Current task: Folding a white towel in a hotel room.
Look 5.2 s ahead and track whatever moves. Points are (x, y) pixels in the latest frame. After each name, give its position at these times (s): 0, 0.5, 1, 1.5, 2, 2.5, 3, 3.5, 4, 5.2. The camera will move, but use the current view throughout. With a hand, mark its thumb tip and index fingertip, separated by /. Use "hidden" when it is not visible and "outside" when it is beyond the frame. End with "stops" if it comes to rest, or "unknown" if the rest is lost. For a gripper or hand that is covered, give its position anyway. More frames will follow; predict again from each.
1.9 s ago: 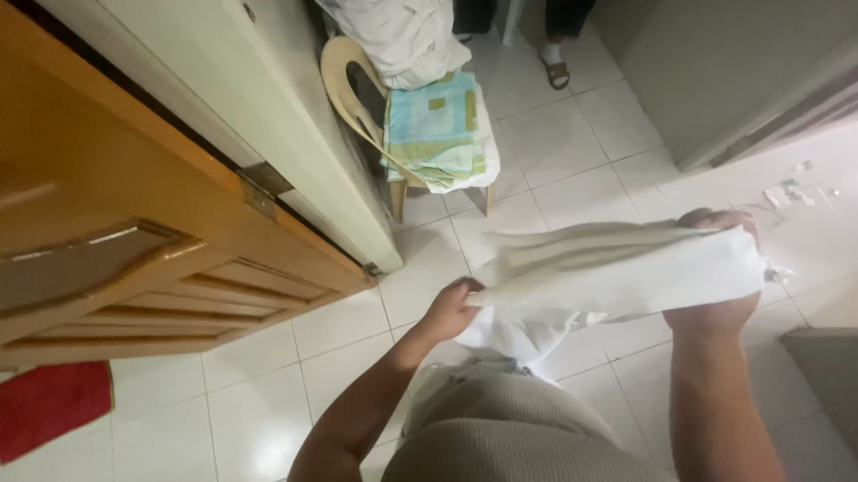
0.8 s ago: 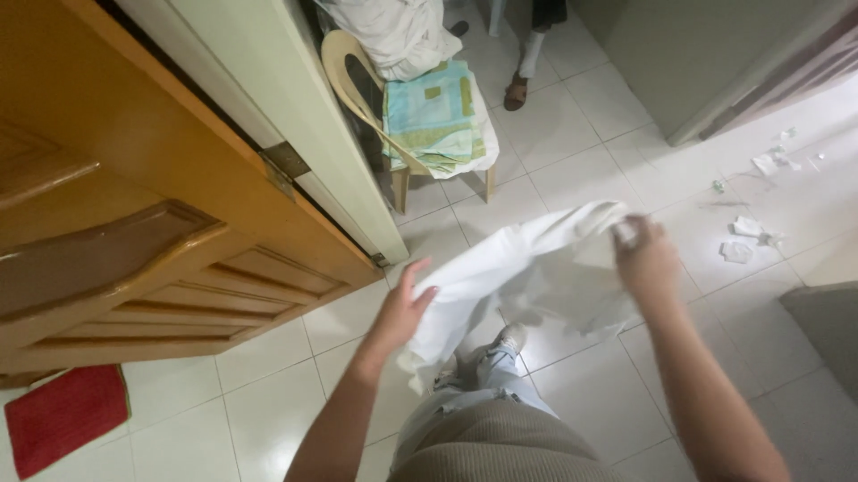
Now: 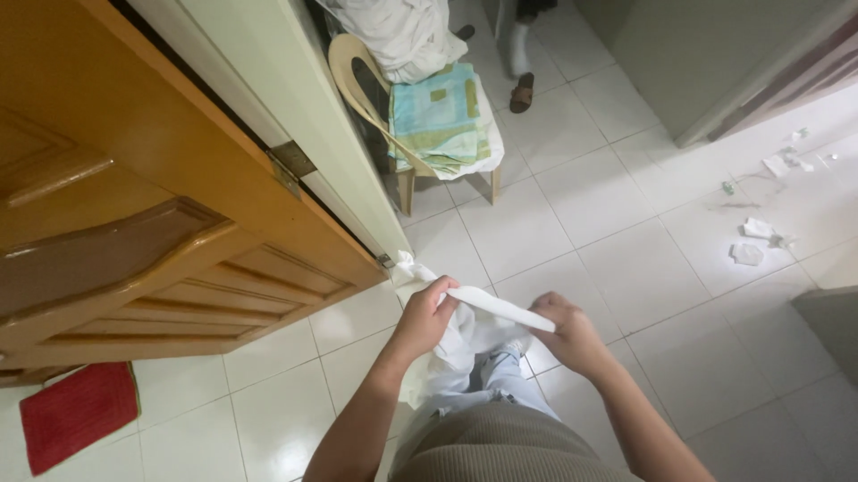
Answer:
white towel: (472, 321) (486, 307) (494, 312) (449, 323) (473, 331) (511, 348) (538, 337) (510, 324) (502, 324) (513, 349)
left hand: (463, 298)/(461, 293) (470, 294)/(472, 274) (496, 317)/(499, 290) (497, 327)/(502, 298) (461, 327)/(471, 316) (446, 322)/(449, 313) (411, 299)/(408, 289) (366, 265)/(363, 264) (374, 265)/(374, 261) (487, 348)/(505, 330)
right hand: (530, 331)/(528, 324) (531, 322)/(525, 307) (485, 367)/(498, 310) (508, 364)/(488, 302) (520, 363)/(491, 338) (587, 363)/(579, 348) (684, 353)/(769, 337) (654, 340)/(711, 307) (637, 335)/(707, 298) (561, 348)/(593, 291)

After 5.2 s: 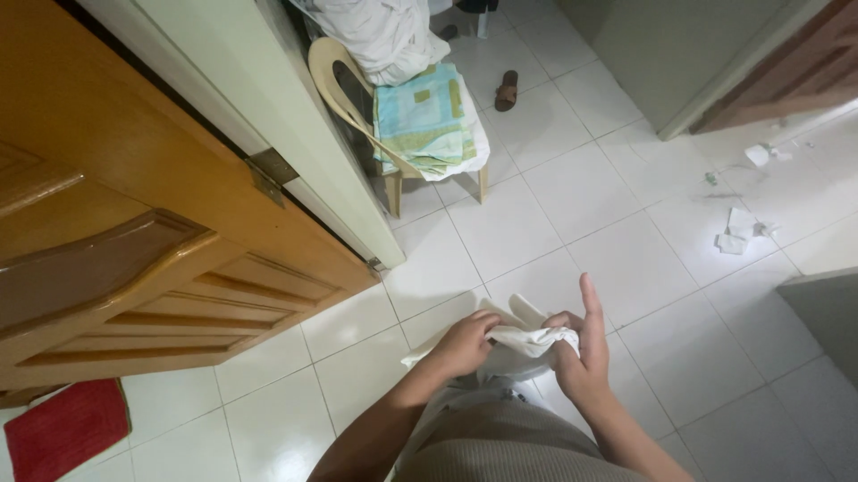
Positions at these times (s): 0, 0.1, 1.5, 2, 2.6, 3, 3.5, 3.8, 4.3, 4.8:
white towel: (513, 341) (515, 342) (471, 347) (484, 340) (499, 351) (507, 354) (501, 354) (501, 349) stops
left hand: (488, 343)/(505, 324) (487, 345)/(503, 324) (465, 344)/(468, 322) (479, 332)/(480, 310) (490, 341)/(497, 319) (500, 346)/(504, 325) (494, 350)/(498, 329) (497, 340)/(501, 320) (486, 332)/(492, 312) (489, 338)/(494, 318)
right hand: (561, 338)/(589, 278) (562, 340)/(590, 282) (703, 288)/(718, 297) outside (852, 268)/outside (779, 316)/(823, 302) (782, 302)/outside (769, 306)/outside outside unknown

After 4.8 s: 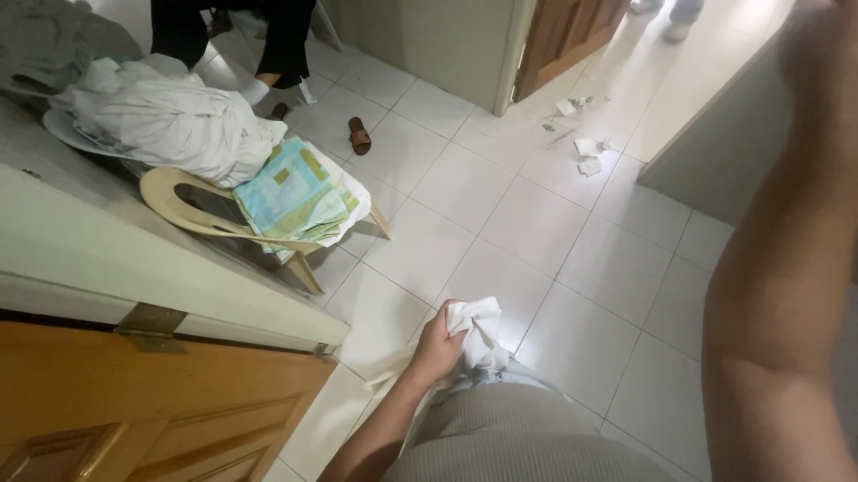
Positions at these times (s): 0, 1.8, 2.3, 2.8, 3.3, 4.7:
white towel: (477, 331) (456, 320) (447, 314) (441, 318) (434, 325) (452, 324)
left hand: (467, 326)/(464, 306) (446, 316)/(440, 296) (438, 309)/(430, 289) (425, 299)/(422, 280) (432, 288)/(431, 268) (454, 299)/(455, 278)

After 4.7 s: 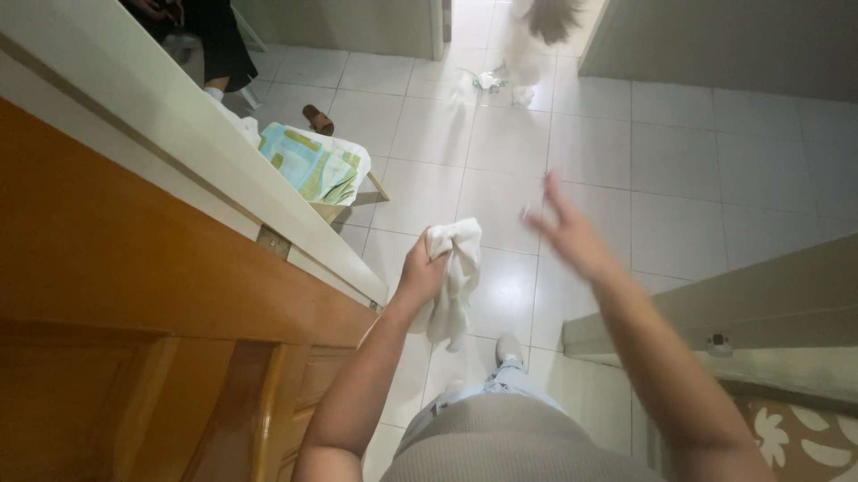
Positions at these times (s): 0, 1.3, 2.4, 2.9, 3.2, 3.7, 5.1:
white towel: (453, 274) (473, 299) (457, 291) (468, 277) (471, 294) (464, 285) (495, 340)
left hand: (449, 249)/(444, 231) (467, 281)/(474, 267) (445, 261)/(444, 246) (462, 267)/(466, 252) (465, 262)/(467, 248) (443, 249)/(439, 235) (472, 317)/(475, 303)
right hand: (523, 213)/(554, 174) (524, 263)/(534, 265) (531, 192)/(574, 116) (579, 266)/(560, 236) (740, 123)/(722, 93) (693, 220)/(796, 179) (535, 340)/(541, 326)

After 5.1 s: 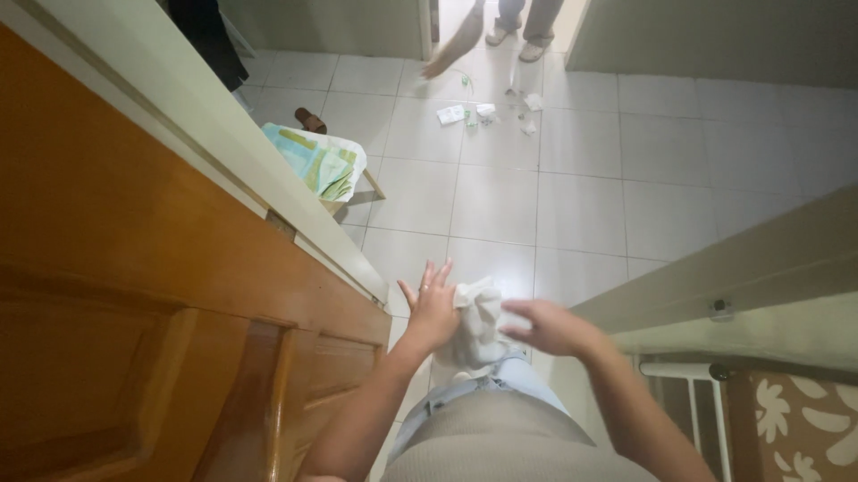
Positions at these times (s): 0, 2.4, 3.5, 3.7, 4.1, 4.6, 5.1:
white towel: (476, 328) (417, 274) (419, 290) (416, 288) (421, 288) stops
left hand: (451, 308)/(453, 294) (398, 270)/(404, 250) (398, 280)/(403, 262) (398, 281)/(405, 262) (403, 280)/(408, 263) (408, 281)/(412, 264) (409, 278)/(411, 259)

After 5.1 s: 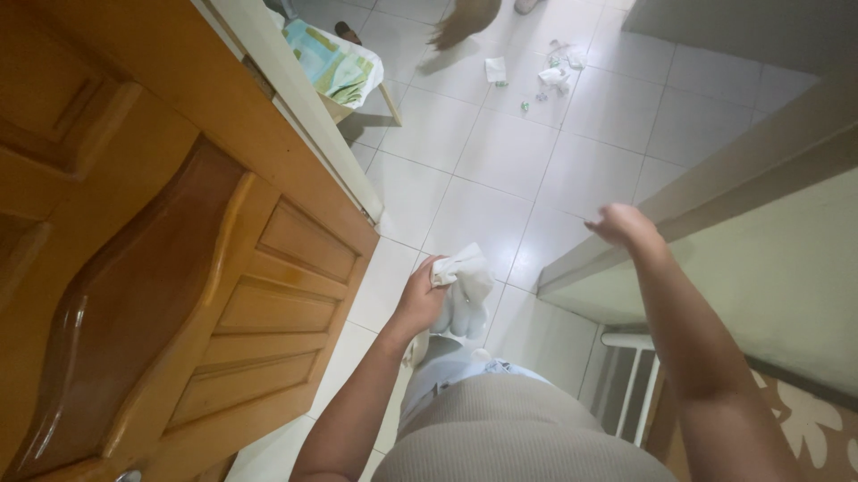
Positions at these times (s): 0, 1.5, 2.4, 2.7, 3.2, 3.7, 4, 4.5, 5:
white towel: (461, 292) (481, 167) (501, 225) (499, 246) (502, 246) (488, 274) (570, 205) (600, 168) (567, 160)
left hand: (449, 280)/(455, 262) (486, 94)/(473, 31) (511, 142)/(527, 138) (514, 173)/(527, 162) (491, 225)/(496, 208) (446, 253)/(454, 238) (466, 263)/(462, 255) (429, 252)/(421, 242) (419, 237)/(421, 223)
right hand: (589, 220)/(607, 218) (629, 28)/(668, 13) (599, 94)/(703, 19) (565, 126)/(625, 59) (518, 222)/(514, 206) (526, 216)/(522, 201) (622, 44)/outside outside outside

